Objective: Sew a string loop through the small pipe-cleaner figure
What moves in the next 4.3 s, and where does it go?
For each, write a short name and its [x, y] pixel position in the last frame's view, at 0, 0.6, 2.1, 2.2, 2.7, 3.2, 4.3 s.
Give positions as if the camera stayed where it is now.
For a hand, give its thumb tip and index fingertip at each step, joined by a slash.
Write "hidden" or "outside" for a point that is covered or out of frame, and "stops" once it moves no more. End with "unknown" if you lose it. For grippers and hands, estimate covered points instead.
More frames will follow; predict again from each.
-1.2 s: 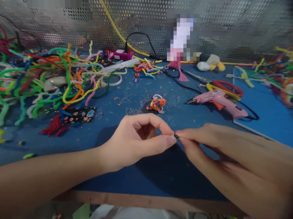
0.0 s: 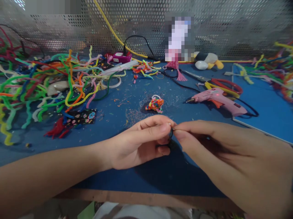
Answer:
black string loop: [171, 134] [172, 134] [164, 122] [166, 121] [164, 125] [167, 124] [165, 127]
left hand: [173, 126]/[167, 129] [172, 124]/[168, 127] [159, 113]/[156, 116] [160, 115]/[158, 116] [163, 118]/[161, 119] [165, 120]/[162, 124] [165, 120]/[164, 123]
right hand: [182, 129]/[170, 133] [178, 129]/[168, 134] [169, 126]/[161, 123] [174, 125]/[168, 125] [170, 125]/[163, 127] [173, 123]/[166, 124] [179, 128]/[166, 126]

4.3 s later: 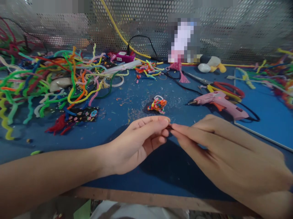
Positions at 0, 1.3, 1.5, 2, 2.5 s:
black string loop: [169, 128] [177, 129] [176, 129] [176, 129] [170, 128]
left hand: [169, 120]/[168, 124] [177, 128]/[173, 128] [175, 127]/[172, 127] [177, 127]/[173, 128] [175, 124]/[170, 132]
right hand: [184, 129]/[169, 127] [187, 134]/[179, 130] [186, 138]/[178, 134] [182, 140]/[174, 138] [190, 126]/[183, 124]

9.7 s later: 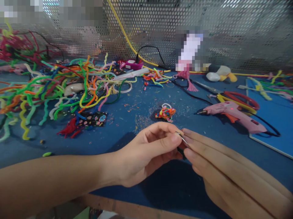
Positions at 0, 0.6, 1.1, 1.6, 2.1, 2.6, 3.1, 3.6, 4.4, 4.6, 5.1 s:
black string loop: [180, 146] [181, 139] [185, 143] [185, 139] [184, 136] [180, 140] [183, 145] [182, 144] [181, 143] stops
long thin wire needle: [184, 140] [183, 136] hidden hidden hidden [214, 140] [228, 148] [230, 148] [224, 146] [225, 142] [205, 103]
left hand: [182, 137]/[179, 137] [182, 135]/[178, 134] [189, 146]/[182, 141] [190, 148]/[182, 142] [183, 142]/[180, 135] [175, 139]/[178, 140] [181, 142]/[182, 146] [179, 141]/[182, 145] [176, 138]/[180, 143] [176, 137]/[178, 142] [176, 144]/[174, 149]
right hand: [184, 153]/[181, 135] [194, 164]/[184, 143] [207, 161]/[197, 148] [210, 163]/[196, 155] [211, 140]/[196, 136] [189, 136]/[187, 144] [192, 141]/[194, 154] [189, 140]/[192, 152] [193, 143]/[192, 147] [197, 138]/[199, 144] [177, 141]/[172, 145]

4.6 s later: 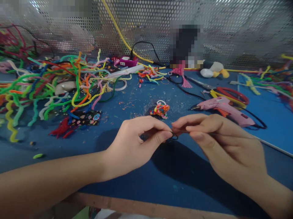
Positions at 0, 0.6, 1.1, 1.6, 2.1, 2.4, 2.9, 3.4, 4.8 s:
black string loop: [174, 137] [173, 137] [172, 138] [171, 137] hidden hidden hidden [165, 137] [173, 132]
long thin wire needle: [215, 134] [197, 98] [222, 75] [221, 80] [213, 85] [209, 76] [217, 95] [231, 76] [261, 65]
left hand: [170, 133]/[172, 137] [170, 140]/[168, 144] [167, 139]/[172, 139] [165, 136]/[170, 137] [163, 137]/[165, 139] [163, 138]/[162, 140] [162, 138]/[160, 142] [168, 139]/[168, 132] [173, 136]/[174, 143]
right hand: [189, 132]/[191, 138] [170, 136]/[167, 141] [171, 141]/[169, 141] [172, 137]/[169, 141] [169, 136]/[169, 142] [167, 138]/[168, 144] [166, 138]/[167, 146] [171, 134]/[170, 138] [178, 124]/[176, 132]

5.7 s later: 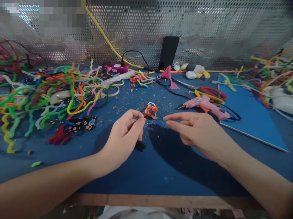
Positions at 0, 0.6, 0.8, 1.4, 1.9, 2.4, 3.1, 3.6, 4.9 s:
black string loop: [141, 141] [131, 145] [130, 147] [141, 133] [151, 120] [162, 128] [192, 129] [189, 131] [178, 130]
long thin wire needle: [193, 83] [169, 87] [163, 89] [123, 97] [123, 108] stops
small multicolored pipe-cleaner figure: [151, 111] [151, 111] [151, 111] [151, 111] [151, 111] [151, 111] [151, 111] [148, 103] [163, 125]
left hand: [144, 119]/[144, 123] [147, 114]/[143, 118] [153, 117]/[148, 120] [151, 123]/[148, 127] [153, 120]/[153, 125] [162, 130]/[161, 139] [152, 124]/[153, 124] [151, 109]/[149, 102] [156, 131]/[155, 123]
right hand: [163, 121]/[163, 124] [160, 129]/[160, 133] [159, 104]/[162, 113] [130, 91]/[133, 88] [154, 118]/[148, 114] [173, 125]/[173, 129] [193, 107]/[183, 104] [189, 104]/[182, 105] [161, 137]/[162, 113]

